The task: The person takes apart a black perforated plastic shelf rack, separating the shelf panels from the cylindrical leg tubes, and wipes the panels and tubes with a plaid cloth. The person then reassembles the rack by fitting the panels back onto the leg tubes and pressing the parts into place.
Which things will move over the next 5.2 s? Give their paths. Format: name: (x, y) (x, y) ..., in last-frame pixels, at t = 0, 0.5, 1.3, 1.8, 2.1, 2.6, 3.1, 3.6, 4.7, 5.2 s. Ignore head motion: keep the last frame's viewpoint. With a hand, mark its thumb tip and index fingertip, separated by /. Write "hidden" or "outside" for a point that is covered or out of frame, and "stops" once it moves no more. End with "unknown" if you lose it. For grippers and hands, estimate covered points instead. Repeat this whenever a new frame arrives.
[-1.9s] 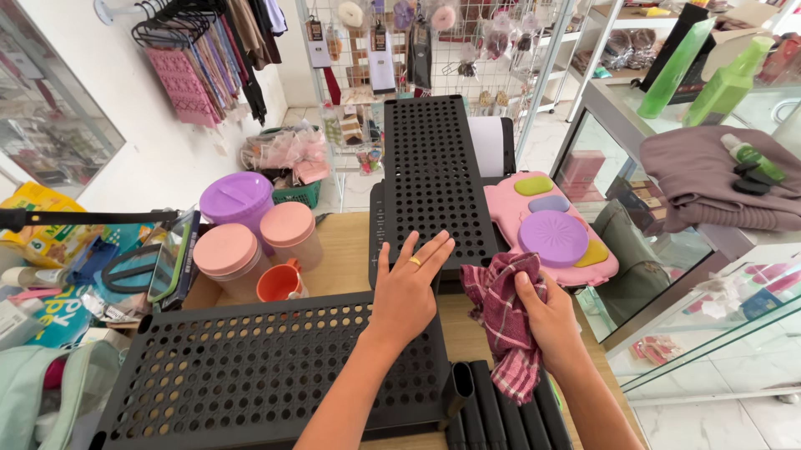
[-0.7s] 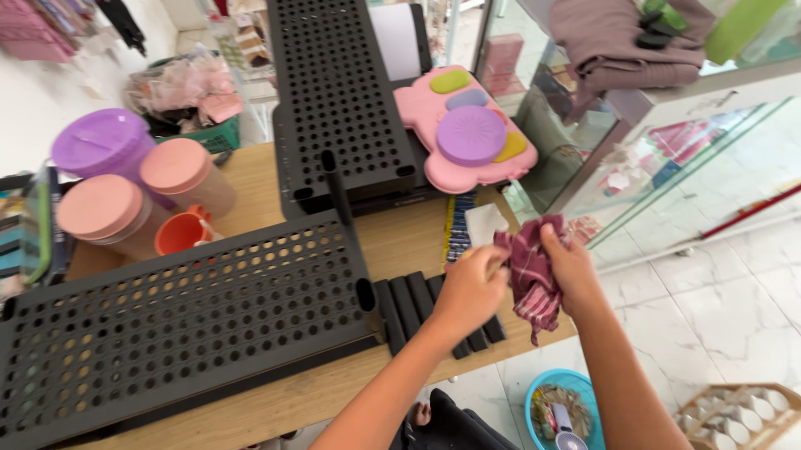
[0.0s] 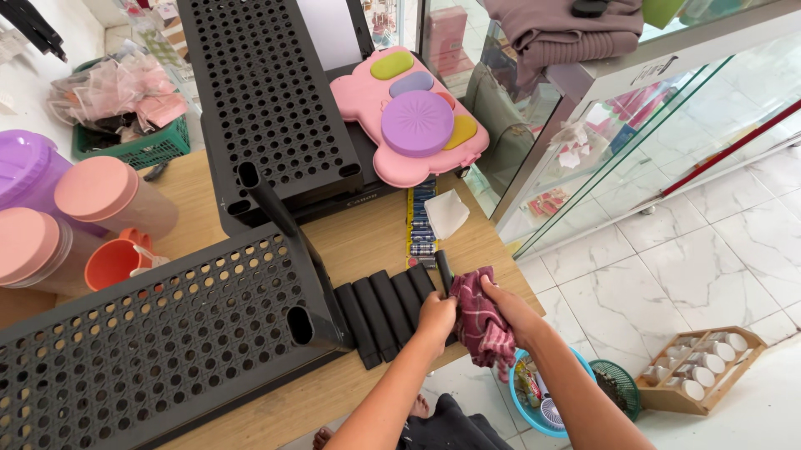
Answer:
maroon plaid cloth: (482, 320) (491, 319) (484, 294) (514, 279) (544, 262) (461, 289) (476, 299) (515, 291) (446, 81) outside
black plastic leg tube: (446, 283) (451, 273) (464, 287) (476, 300) (445, 272) (432, 219) (432, 231) (424, 226) (260, 174) outside
left hand: (452, 296)/(451, 296) (451, 281)/(452, 286) (451, 263)/(482, 269) (500, 321)/(486, 291) (442, 268)/(452, 268) (425, 222)/(470, 226) (425, 215)/(465, 217) (419, 213)/(435, 217) (346, 178)/(305, 126) outside
right hand: (485, 277)/(470, 292) (493, 278)/(478, 293) (467, 279)/(489, 246) (517, 218)/(503, 239) (570, 203)/(539, 213) (444, 264)/(448, 220) (470, 269)/(479, 243) (532, 246)/(519, 240) outside outside

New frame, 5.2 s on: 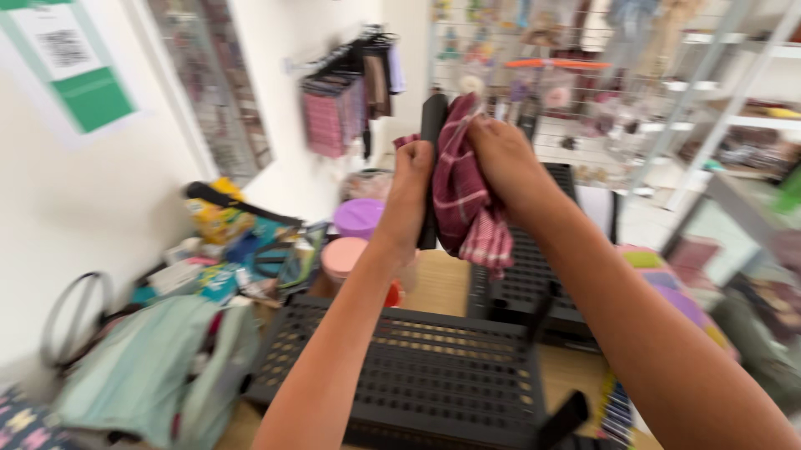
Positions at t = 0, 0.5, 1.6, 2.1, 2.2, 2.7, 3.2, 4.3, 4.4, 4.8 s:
maroon plaid cloth: (463, 181) (284, 274) (374, 328) (374, 327) (373, 327) (370, 327) (374, 329) (311, 334) (293, 326) (443, 359)
black plastic leg tube: (431, 169) (254, 207) (261, 278) (263, 279) (262, 279) (275, 281) (281, 283) (287, 284) (287, 285) (280, 282)
left hand: (423, 146)/(432, 143) (232, 187)/(263, 197) (279, 287)/(255, 267) (279, 289)/(254, 268) (279, 288)/(252, 265) (285, 295)/(267, 269) (287, 295)/(278, 280) (289, 306)/(285, 297) stops
right hand: (470, 123)/(458, 144) (262, 240)/(262, 218) (375, 289)/(356, 296) (376, 287)/(355, 294) (376, 286)/(355, 293) (376, 287)/(353, 295) (380, 287)/(356, 295) (310, 316)/(317, 293) (292, 315)/(293, 295) (450, 350)/(452, 332)

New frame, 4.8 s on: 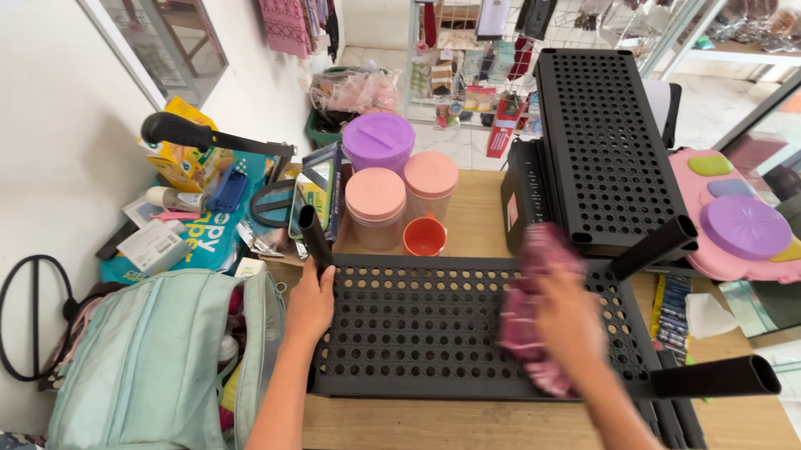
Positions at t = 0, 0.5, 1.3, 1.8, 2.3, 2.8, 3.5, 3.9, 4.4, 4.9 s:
maroon plaid cloth: (536, 310) (367, 325) (605, 325) outside outside (781, 440) outside outside outside outside
black plastic leg tube: (687, 423) (687, 423) (687, 423) (687, 423) (697, 390) (671, 379) (712, 370) (713, 394) (734, 395) (758, 395)
left hand: (329, 268)/(320, 253) (331, 266)/(319, 256) (441, 298)/(398, 270) outside (724, 394)/(713, 383) (704, 392)/(679, 373) (723, 369)/(705, 373) (720, 353)/(748, 379) outside/(800, 375) outside
right hand: (546, 300)/(542, 278) (370, 321)/(367, 293) (629, 293)/(630, 263) outside outside/(799, 390) (760, 436)/(741, 409) (784, 439)/(759, 412) outside outside outside

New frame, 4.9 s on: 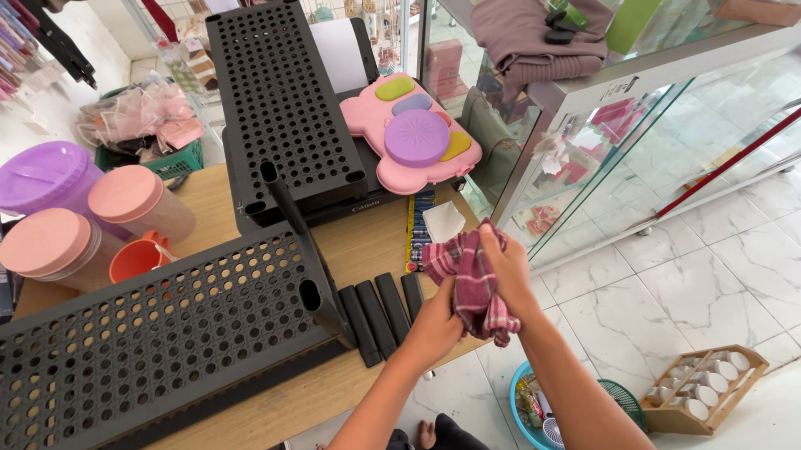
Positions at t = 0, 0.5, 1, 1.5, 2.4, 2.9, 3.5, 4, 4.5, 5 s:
maroon plaid cloth: (474, 281) (477, 284) (450, 318) (457, 314) (455, 340) (481, 321) (475, 317) (459, 314) (471, 320) (480, 278)
black plastic leg tube: (440, 294) (445, 289) (438, 270) (420, 306) (413, 257) (403, 261) (418, 276) (430, 259) (428, 282) (436, 260)
left hand: (464, 304)/(466, 288) (437, 271)/(447, 270) (429, 261)/(433, 245) (421, 243)/(436, 249) (385, 208)/(401, 213) (359, 211)/(372, 218) (370, 242)/(396, 247) (416, 234)/(447, 238) (397, 230)/(430, 236) (404, 221)/(437, 224)
right hand: (484, 228)/(479, 249) (504, 235)/(471, 246) (433, 279)/(432, 262) (441, 270)/(441, 279) (442, 295)/(440, 300) (480, 280)/(474, 287) (470, 279)/(462, 275) (432, 286)/(432, 271) (466, 277)/(464, 291) (492, 243)/(480, 234)

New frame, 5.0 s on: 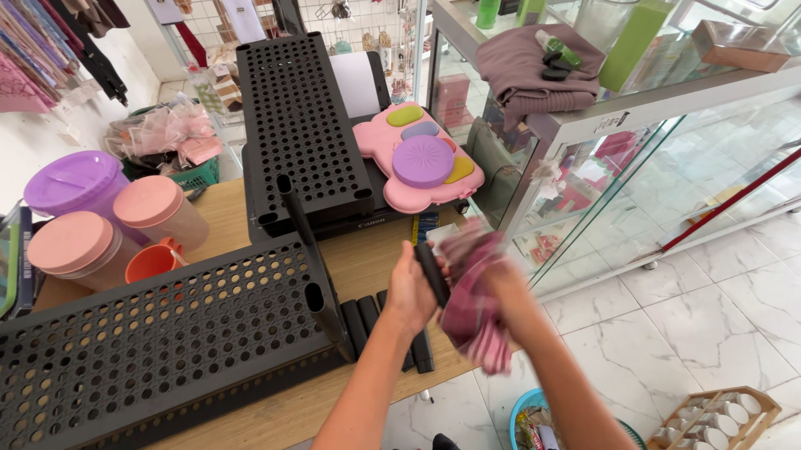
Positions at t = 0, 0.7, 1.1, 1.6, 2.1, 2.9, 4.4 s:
maroon plaid cloth: (476, 297) (483, 205) (371, 133) (1, 131) outside (85, 333) (83, 335)
black plastic leg tube: (434, 278) (453, 147) (314, 64) outside outside outside outside
left hand: (406, 239)/(437, 244) (454, 125)/(465, 113) (313, 41)/(328, 15) outside outside outside outside
right hand: (488, 265)/(478, 256) (477, 164)/(488, 128) (350, 66)/(358, 61) outside outside (62, 296)/(55, 310) (61, 299)/(56, 310)

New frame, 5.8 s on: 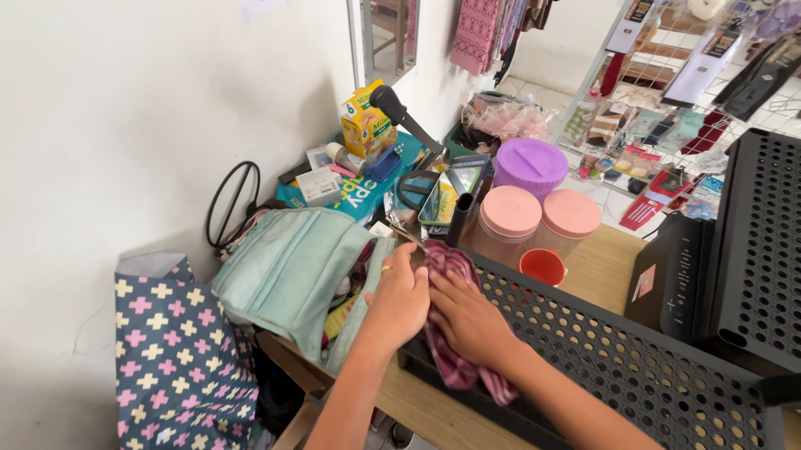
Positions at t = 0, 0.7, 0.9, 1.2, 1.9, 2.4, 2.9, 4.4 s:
maroon plaid cloth: (461, 325) (505, 293) (486, 309) (500, 259) (453, 271) (458, 289) (450, 338) (512, 355)
black plastic leg tube: (408, 300) (405, 300) (407, 303) (406, 325) stops
left hand: (422, 269)/(411, 247) (415, 269)/(412, 249) (425, 265)/(415, 243) (447, 212)/(443, 189) (467, 227)/(468, 207) (470, 227)/(473, 214) (432, 245)/(428, 228) (558, 307)/(552, 255)
right hand: (435, 318)/(427, 289) (500, 275)/(504, 266) (483, 286)/(487, 277) (526, 217)/(532, 205) (459, 232)/(468, 211) (461, 272)/(460, 269) (450, 303)/(452, 256) (491, 322)/(510, 278)

